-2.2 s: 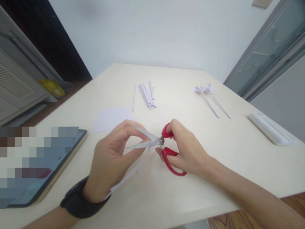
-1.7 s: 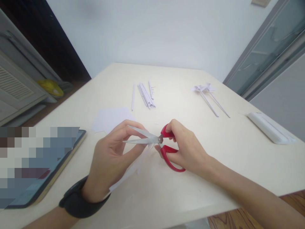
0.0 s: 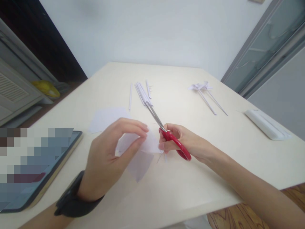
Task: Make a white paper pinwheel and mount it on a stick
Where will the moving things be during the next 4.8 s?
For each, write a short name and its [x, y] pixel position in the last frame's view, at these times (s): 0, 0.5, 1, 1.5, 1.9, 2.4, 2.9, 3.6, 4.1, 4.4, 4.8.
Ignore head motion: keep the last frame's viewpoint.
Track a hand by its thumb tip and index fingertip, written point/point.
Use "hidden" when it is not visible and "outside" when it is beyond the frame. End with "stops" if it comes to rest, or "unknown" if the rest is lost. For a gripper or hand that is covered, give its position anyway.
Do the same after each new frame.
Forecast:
red-handled scissors: [165, 130] [164, 131] [164, 129] [164, 132] [161, 131] [157, 136] [158, 136] [158, 137] [159, 138] stops
white paper square with diagonal cuts: [144, 148] [148, 167] [146, 172] [145, 181] [137, 164] [134, 160] [135, 159] [134, 160] stops
right hand: [161, 150]/[165, 141] [162, 152]/[163, 141] [160, 151]/[162, 141] [161, 155]/[165, 142] [160, 146]/[166, 136] [162, 147]/[161, 135] [167, 144]/[163, 135] [167, 145]/[164, 134] [169, 145]/[165, 136] [168, 146]/[165, 136] [170, 145]/[166, 137]

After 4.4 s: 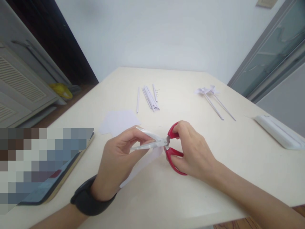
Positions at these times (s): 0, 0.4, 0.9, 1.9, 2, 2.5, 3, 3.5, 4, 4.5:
red-handled scissors: [166, 142] [167, 143] [167, 143] [169, 134] [168, 144] [158, 157] [178, 123] [177, 125] [178, 126] [185, 119]
white paper square with diagonal cuts: [143, 163] [144, 164] [144, 163] [127, 203] [127, 203] [139, 177] [168, 155] [166, 149] [165, 141] [165, 142]
left hand: [155, 144]/[153, 143] [155, 145]/[152, 146] [156, 144]/[154, 145] [153, 135]/[150, 134] [152, 135]/[150, 134] [144, 132]/[145, 129] [155, 168]/[168, 167] [166, 164]/[166, 162] [158, 151]/[158, 156] [156, 141]/[155, 147]
right hand: [175, 150]/[173, 140] [178, 149]/[174, 141] [177, 148]/[176, 140] [166, 156]/[170, 145] [165, 165]/[168, 153] [163, 174]/[164, 162] [175, 131]/[178, 130] [174, 136]/[179, 132] [178, 134]/[181, 133] [175, 131]/[181, 124]

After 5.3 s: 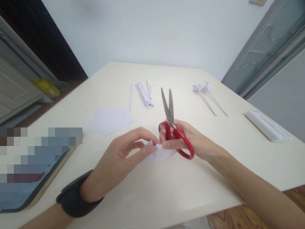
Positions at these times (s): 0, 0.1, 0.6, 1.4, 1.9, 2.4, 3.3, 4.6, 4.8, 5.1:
red-handled scissors: [172, 125] [172, 126] [168, 134] [170, 135] [172, 134] [163, 132] [161, 138] [171, 125] [170, 125] [168, 129]
white paper square with diagonal cuts: [153, 155] [153, 157] [148, 173] [142, 172] [147, 176] [141, 168] [142, 171] [159, 202] [160, 202] [165, 181]
left hand: [155, 145]/[159, 145] [155, 147]/[159, 148] [157, 162]/[160, 165] [150, 146]/[151, 146] [150, 144]/[152, 148] [144, 139]/[144, 142] [145, 143]/[147, 143] [161, 157]/[162, 152] [161, 178]/[163, 172] [158, 157]/[157, 161]
right hand: [167, 151]/[168, 139] [167, 153]/[170, 141] [162, 163]/[164, 150] [157, 153]/[164, 137] [161, 147]/[164, 135] [165, 144]/[171, 133] [169, 142]/[170, 136] [165, 132]/[172, 129] [165, 131]/[172, 129] [165, 142]/[168, 136]

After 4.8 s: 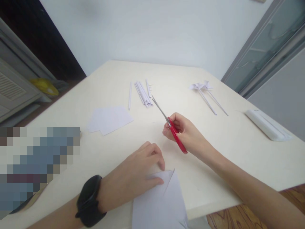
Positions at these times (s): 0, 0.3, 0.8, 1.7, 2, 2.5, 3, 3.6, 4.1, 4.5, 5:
red-handled scissors: [170, 124] [167, 128] [171, 127] [165, 135] [170, 131] [166, 134] [168, 137] [167, 136] [161, 136] [157, 142] [158, 144]
white paper square with diagonal cuts: [159, 202] [164, 182] [162, 173] [155, 187] [153, 187] [158, 185] [156, 183] [155, 173] [150, 170] [153, 187] [152, 196]
left hand: [160, 178]/[163, 172] [157, 157]/[156, 161] [158, 146]/[152, 150] [155, 150]/[157, 152] [155, 148]/[153, 153] [157, 149]/[153, 154] [154, 147]/[153, 147] [154, 145]/[154, 146] [148, 143]/[148, 140] [148, 147]/[149, 142] [150, 144]/[150, 145]
right hand: [164, 131]/[172, 128] [164, 141]/[167, 135] [163, 141]/[166, 135] [155, 151]/[163, 138] [157, 147]/[163, 134] [156, 151]/[163, 138] [156, 151]/[164, 137] [159, 149]/[164, 137] [159, 146]/[165, 138] [162, 152]/[164, 140] [165, 154]/[164, 140]

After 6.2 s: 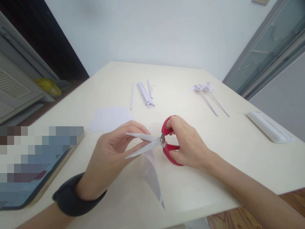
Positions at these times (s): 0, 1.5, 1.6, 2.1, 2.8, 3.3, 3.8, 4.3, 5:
red-handled scissors: [162, 140] [162, 139] [162, 140] [163, 140] [163, 127] [164, 132] stops
white paper square with diagonal cuts: [152, 175] [146, 165] [149, 165] [147, 162] [146, 176] [155, 171] [154, 166] [159, 167] [158, 159]
left hand: [149, 144]/[149, 144] [146, 145]/[148, 143] [146, 145]/[148, 143] [146, 146]/[148, 144] [150, 141]/[148, 144] [156, 143]/[153, 140] [154, 142]/[153, 138] [152, 142]/[152, 136] [155, 149]/[157, 140]
right hand: [169, 144]/[167, 136] [170, 143]/[169, 136] [170, 142]/[169, 136] [170, 141]/[169, 136] [169, 135]/[170, 130] [171, 136]/[170, 133] [155, 150]/[155, 140] [158, 142]/[156, 141] [161, 136]/[161, 138]

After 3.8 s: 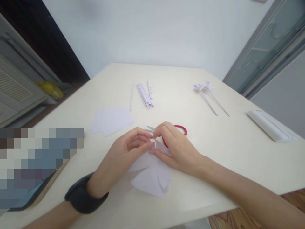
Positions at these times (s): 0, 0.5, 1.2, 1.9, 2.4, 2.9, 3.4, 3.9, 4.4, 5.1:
white paper square with diagonal cuts: [152, 167] [158, 168] [157, 160] [156, 151] [152, 147] [151, 142] [151, 142] [151, 141] [154, 144] [155, 144]
left hand: [153, 143]/[152, 138] [151, 143]/[151, 137] [154, 150]/[156, 141] [152, 145]/[153, 135] [150, 140]/[150, 136] [149, 138]/[147, 135] [151, 140]/[148, 140] [151, 139]/[148, 138] [152, 143]/[149, 140] [153, 145]/[151, 139]
right hand: [153, 151]/[153, 140] [157, 143]/[155, 142] [160, 137]/[160, 139] [161, 144]/[156, 147] [160, 142]/[157, 143] [158, 143]/[157, 142] [160, 141]/[159, 142] [160, 142]/[158, 141] [160, 145]/[160, 127] [159, 147]/[160, 132]

